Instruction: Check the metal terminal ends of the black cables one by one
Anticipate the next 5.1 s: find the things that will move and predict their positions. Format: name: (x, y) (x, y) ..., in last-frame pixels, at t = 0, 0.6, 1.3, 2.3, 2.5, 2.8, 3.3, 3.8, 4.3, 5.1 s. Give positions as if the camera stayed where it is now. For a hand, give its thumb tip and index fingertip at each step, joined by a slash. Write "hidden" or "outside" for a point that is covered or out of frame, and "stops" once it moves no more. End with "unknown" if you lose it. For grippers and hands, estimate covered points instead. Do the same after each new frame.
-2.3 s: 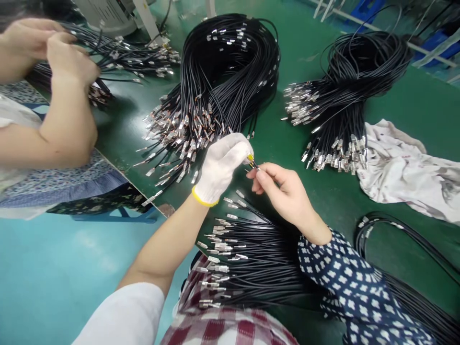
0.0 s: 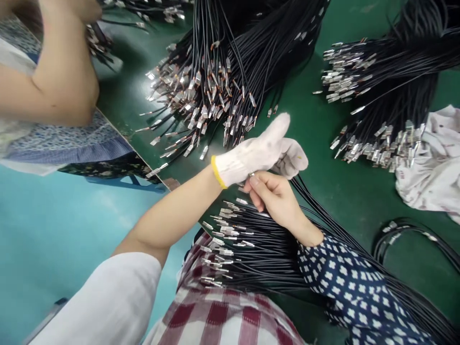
black cable with metal terminal: (252, 177) (256, 179) (256, 178) (258, 182) (258, 185) (256, 178) (243, 186) (261, 195) (261, 195) hidden
black cable with metal terminal: hidden hidden hidden hidden hidden hidden (296, 180) (296, 180) (292, 175) (291, 248)
left hand: (288, 114)/(302, 163) (296, 144)/(302, 170) (297, 119)/(300, 167) (301, 131)/(302, 172) (302, 136)/(298, 172) (292, 118)/(295, 161) (260, 62)/(270, 113) (274, 110)/(275, 116) (275, 123)/(268, 138) (250, 200)/(247, 212)
right hand: (249, 176)/(246, 191) (252, 175)/(248, 192) (252, 176)/(248, 193) (254, 180)/(249, 194) (254, 180)/(249, 194) (253, 178)/(247, 192) (241, 194)/(244, 176) (289, 171)/(294, 171) (290, 178)/(292, 178) (283, 234)/(277, 230)

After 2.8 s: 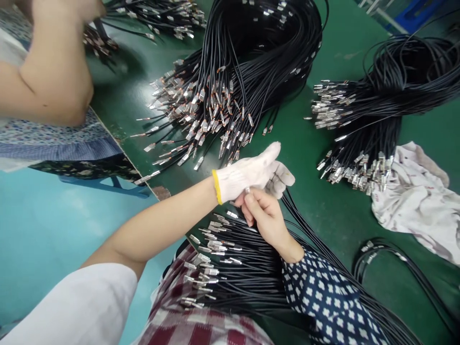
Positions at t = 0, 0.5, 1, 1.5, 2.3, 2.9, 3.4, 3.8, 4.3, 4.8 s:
black cable with metal terminal: (248, 193) (235, 200) (252, 209) (252, 209) hidden hidden hidden hidden hidden hidden
black cable with metal terminal: hidden (286, 198) (286, 198) (282, 192) (279, 268) (234, 342) outside outside outside outside
left hand: (284, 142)/(285, 179) (260, 94)/(266, 135) (270, 133)/(269, 137) (269, 144)/(261, 155) (242, 216)/(238, 228) (223, 311)/(202, 335) outside outside (250, 344)/outside outside
right hand: (245, 193)/(238, 207) (233, 209)/(237, 190) (280, 188)/(284, 188) (280, 194)/(281, 194) (271, 251)/(266, 247) (229, 329)/(232, 331) outside outside outside outside

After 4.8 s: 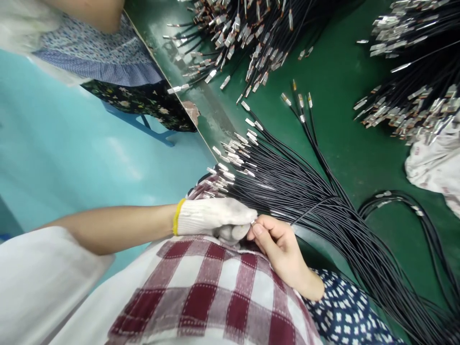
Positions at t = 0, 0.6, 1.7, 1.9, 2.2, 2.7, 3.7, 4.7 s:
black cable with metal terminal: (256, 223) (257, 222) (252, 200) (251, 194) hidden hidden hidden hidden
black cable with metal terminal: (308, 127) (308, 127) (308, 127) (308, 127) (311, 135) (299, 179) (253, 229) (257, 223)
left hand: (262, 214)/(237, 235) (261, 212)/(236, 235) (253, 189)/(227, 217) (250, 181)/(223, 210) (231, 170)/(213, 191) (248, 146)/(244, 167) (251, 218)/(231, 241) (261, 212)/(238, 236)
right hand: (252, 228)/(250, 243) (255, 222)/(252, 239) (252, 203)/(243, 215) (246, 199)/(250, 202) (311, 142)/(318, 142) (302, 181)/(309, 183) (250, 235)/(245, 245) (255, 229)/(246, 240)

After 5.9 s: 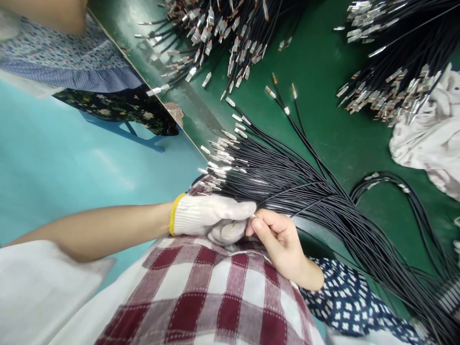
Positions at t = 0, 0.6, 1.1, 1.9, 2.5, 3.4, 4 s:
black cable with metal terminal: (254, 218) (256, 204) (255, 208) (259, 186) (259, 210) stops
black cable with metal terminal: (290, 117) (290, 117) (290, 117) (290, 117) (295, 125) (301, 111) (242, 183)
left hand: (256, 203)/(231, 236) (264, 187)/(229, 222) (259, 192)/(221, 224) (270, 172)/(231, 211) unknown
right hand: (252, 220)/(249, 238) (254, 207)/(246, 221) (254, 210)/(250, 226) (260, 190)/(250, 200) (296, 131)/(301, 130) (299, 127)/(298, 127) (238, 189)/(239, 200)

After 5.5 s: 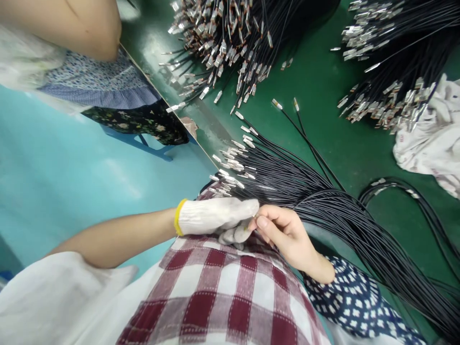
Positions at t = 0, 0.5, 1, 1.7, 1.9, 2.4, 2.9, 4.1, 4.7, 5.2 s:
black cable with metal terminal: (295, 126) (295, 126) (295, 126) (295, 126) (298, 126) (286, 180) (259, 194) (263, 216) (259, 226) (260, 225)
left hand: (261, 201)/(243, 232) (259, 207)/(229, 242) (259, 200)/(230, 236) unknown
right hand: (255, 223)/(249, 234) (255, 221)/(254, 234) (256, 218)/(254, 230) (270, 183)/(271, 169) (295, 136)/(301, 131) (285, 180)/(288, 182) (255, 199)/(252, 210) (255, 220)/(267, 232) (257, 229)/(259, 244) (257, 228)/(259, 243)

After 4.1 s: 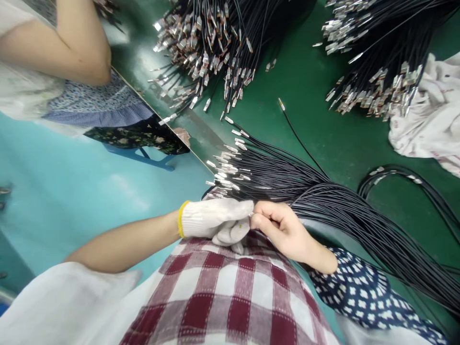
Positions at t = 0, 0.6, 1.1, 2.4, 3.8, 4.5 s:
black cable with metal terminal: (254, 216) (252, 226) (253, 225) (261, 237) stops
black cable with metal terminal: (298, 140) (298, 140) (298, 140) (296, 136) (261, 190) (260, 183)
left hand: (254, 200)/(229, 236) (255, 215)/(236, 251) (256, 216)/(236, 251) (201, 157)/(195, 188) (245, 188)/(237, 199) (252, 177)/(244, 190)
right hand: (249, 220)/(263, 231) (253, 229)/(256, 244) (252, 228)/(257, 243) (292, 142)/(302, 140) (258, 192)/(258, 199) (257, 183)/(256, 195)

